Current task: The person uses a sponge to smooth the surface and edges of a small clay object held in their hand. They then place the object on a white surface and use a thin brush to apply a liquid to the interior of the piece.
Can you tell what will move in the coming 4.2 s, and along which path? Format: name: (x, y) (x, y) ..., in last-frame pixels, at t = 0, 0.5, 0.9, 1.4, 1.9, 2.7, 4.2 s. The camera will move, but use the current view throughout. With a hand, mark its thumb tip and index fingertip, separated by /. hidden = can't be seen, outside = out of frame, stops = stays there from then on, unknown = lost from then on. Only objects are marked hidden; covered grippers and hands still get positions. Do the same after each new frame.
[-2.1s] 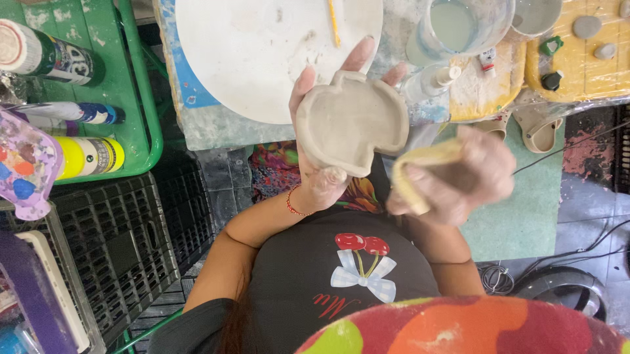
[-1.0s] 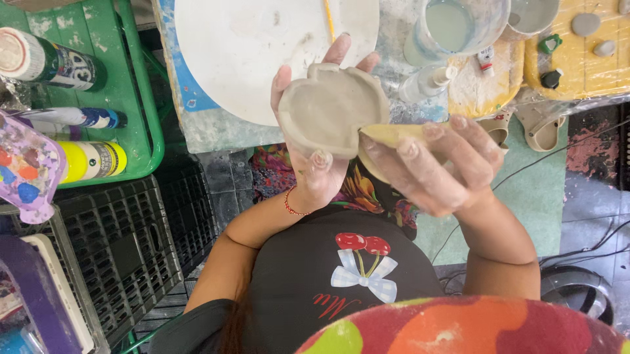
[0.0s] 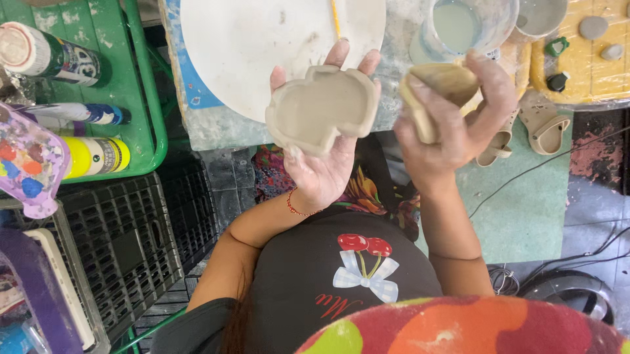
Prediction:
small gray clay dish: (322, 108) (317, 157) (313, 151) (323, 149) (313, 137) (334, 146) (339, 108)
round yellow sponge: (439, 96) (382, 181) (377, 181) (385, 183) (378, 186) (385, 184) (388, 160)
left hand: (289, 149)/(280, 66) (336, 220)/(268, 138) (281, 165)/(281, 93) (338, 203)/(298, 106) (342, 208)/(278, 113) (359, 218)/(301, 131) (315, 160)/(246, 69)
right hand: (405, 99)/(418, 85) (382, 198)/(369, 172) (381, 185)/(358, 170) (396, 189)/(374, 183) (406, 178)/(377, 182) (398, 176)/(377, 169) (383, 175)/(384, 150)

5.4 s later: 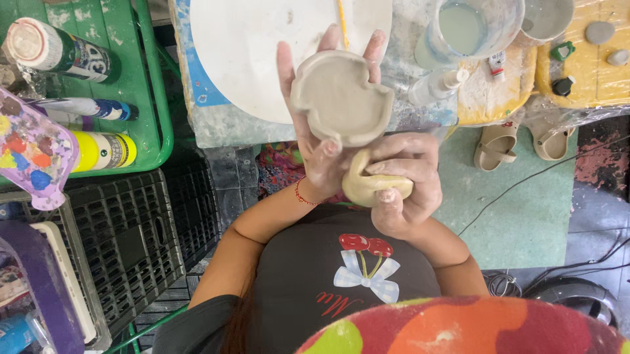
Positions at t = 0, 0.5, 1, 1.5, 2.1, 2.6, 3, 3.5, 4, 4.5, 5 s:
small gray clay dish: (342, 97) (341, 109) (352, 104) (339, 99) (339, 100) (328, 120) (335, 107) (331, 112) (337, 109) (334, 106) (339, 100)
round yellow sponge: (374, 181) (400, 173) (403, 175) (416, 138) (379, 175) (397, 146) (331, 188) (396, 151) (398, 155) (345, 176) (391, 153)
left hand: (334, 143)/(283, 45) (334, 160)/(291, 46) (339, 147)/(316, 38) (312, 129)/(301, 40) (301, 123)/(304, 48) (310, 175)/(280, 66) (316, 158)/(302, 52) (319, 173)/(287, 67) (314, 157)/(276, 89) (320, 154)/(280, 102) (305, 127)/(289, 66)
right hand: (383, 187)/(381, 163) (420, 138)/(414, 137) (409, 147)/(416, 141) (423, 128)/(426, 107) (367, 169)/(379, 150) (391, 152)/(401, 139) (324, 198)/(334, 191) (388, 155)/(402, 142) (388, 156)/(402, 149) (332, 175)/(341, 173) (380, 152)/(398, 145)

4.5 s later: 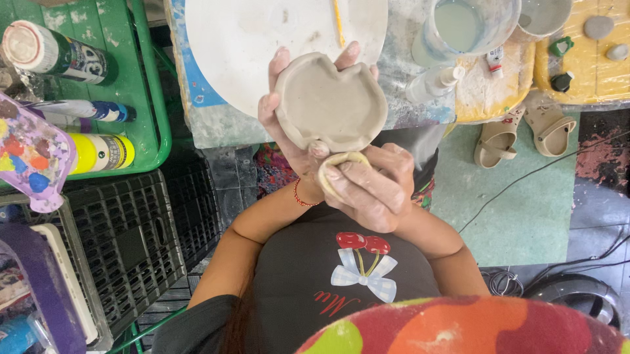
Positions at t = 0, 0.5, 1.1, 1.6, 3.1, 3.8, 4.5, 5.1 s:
small gray clay dish: (331, 104) (336, 97) (342, 104) (337, 96) (344, 124) (360, 124) (350, 119) (355, 122)
round yellow sponge: (343, 175) (389, 151) (408, 139) (361, 182) (410, 175) (412, 173) (361, 148) (373, 127)
left hand: (317, 152)/(277, 100) (302, 125)/(286, 63) (289, 108)/(313, 34) (289, 104)/(297, 30) (349, 136)/(358, 66) (294, 94)/(364, 45) (312, 98)/(377, 61) (337, 93)/(397, 71)
right hand: (329, 174)/(339, 172) (378, 150)/(395, 143) (400, 138)/(414, 124) (341, 196)/(356, 188) (386, 185)/(399, 163) (389, 172)/(403, 160) (373, 171)/(356, 155) (376, 160)/(346, 143)

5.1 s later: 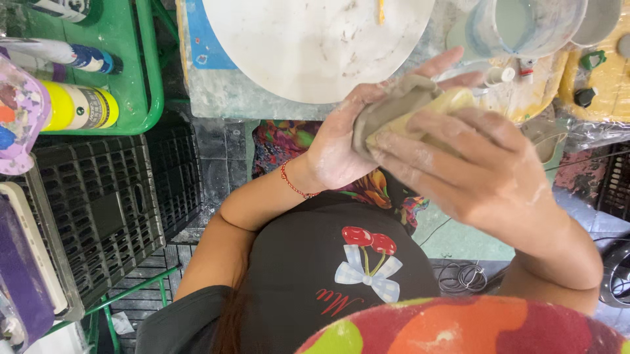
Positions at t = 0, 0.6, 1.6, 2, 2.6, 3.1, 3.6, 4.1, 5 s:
small gray clay dish: (394, 115) (402, 120) (395, 130) (396, 127) (396, 129) (392, 128) (391, 129) (379, 123) (400, 118)
round yellow sponge: (418, 124) (414, 140) (416, 129) (390, 140) (411, 145) (415, 137) (414, 150) (415, 167) (465, 103)
left hand: (383, 78)/(450, 62) (391, 88)/(461, 70) (394, 95)/(453, 96) (388, 91)/(453, 90) (390, 97)/(455, 89) (394, 97)/(450, 101) (377, 89)/(443, 96) (339, 125)/(415, 70) (383, 85)/(448, 63)
right hand: (415, 161)/(384, 139) (406, 164)/(392, 151) (429, 154)/(408, 133) (397, 159)/(394, 142) (430, 176)/(404, 152) (405, 185)/(381, 168) (429, 168)/(425, 151) (387, 177)/(403, 165) (422, 153)/(399, 132)

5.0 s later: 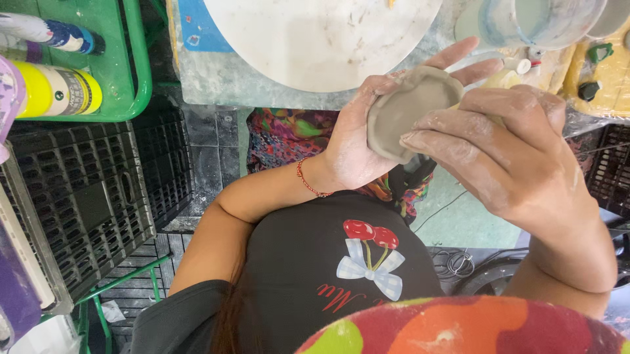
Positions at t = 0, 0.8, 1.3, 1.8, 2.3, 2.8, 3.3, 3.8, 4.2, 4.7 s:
small gray clay dish: (413, 112) (415, 112) (412, 116) (409, 116) (414, 132) (409, 141) (411, 142) (417, 133) (417, 126) (420, 124)
round yellow sponge: (487, 98) (472, 100) (454, 136) (434, 151) (445, 136) (447, 136) (449, 140) (449, 147) (437, 146) (432, 134)
left hand: (398, 76)/(467, 53) (404, 78)/(468, 59) (370, 67)/(464, 61) (366, 64)/(472, 64) (401, 93)/(461, 108) (405, 98)/(457, 122) (411, 99)/(463, 122) (404, 87)/(471, 102) (409, 80)/(480, 81) (405, 82)/(475, 85)
right hand: (436, 151)/(414, 128) (438, 170)/(400, 141) (439, 157)/(415, 124) (410, 176)/(412, 159) (448, 185)/(409, 163) (458, 194)/(407, 166) (454, 200)/(406, 168) (466, 177)/(438, 139) (447, 165)/(433, 135) (443, 149)/(433, 132)

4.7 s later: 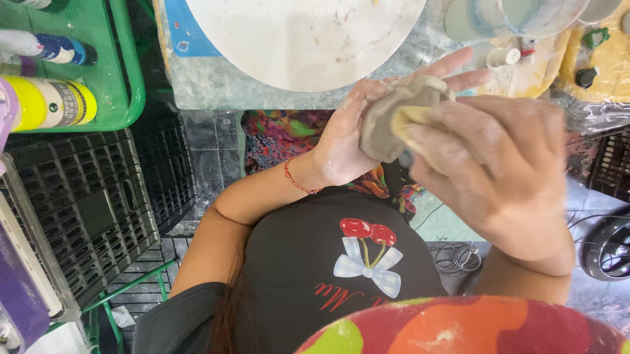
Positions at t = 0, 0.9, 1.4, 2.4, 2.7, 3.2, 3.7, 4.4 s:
small gray clay dish: (405, 118) (403, 110) (392, 104) (369, 121) (374, 108) (300, 76) outside (257, 41)
round yellow sponge: (415, 128) (400, 147) (402, 165) (404, 175) (390, 144) (407, 132) outside outside
left hand: (386, 77)/(457, 77) (381, 82)/(446, 50) (363, 99)/(411, 28) (341, 154)/(357, 81) (337, 130)/(363, 43) (249, 54)/(303, 7) outside outside
right hand: (428, 142)/(415, 125) (403, 158)/(406, 138) (397, 169)/(400, 144) (404, 164)/(406, 136) (395, 145)/(400, 121) (421, 121)/(425, 109) outside outside

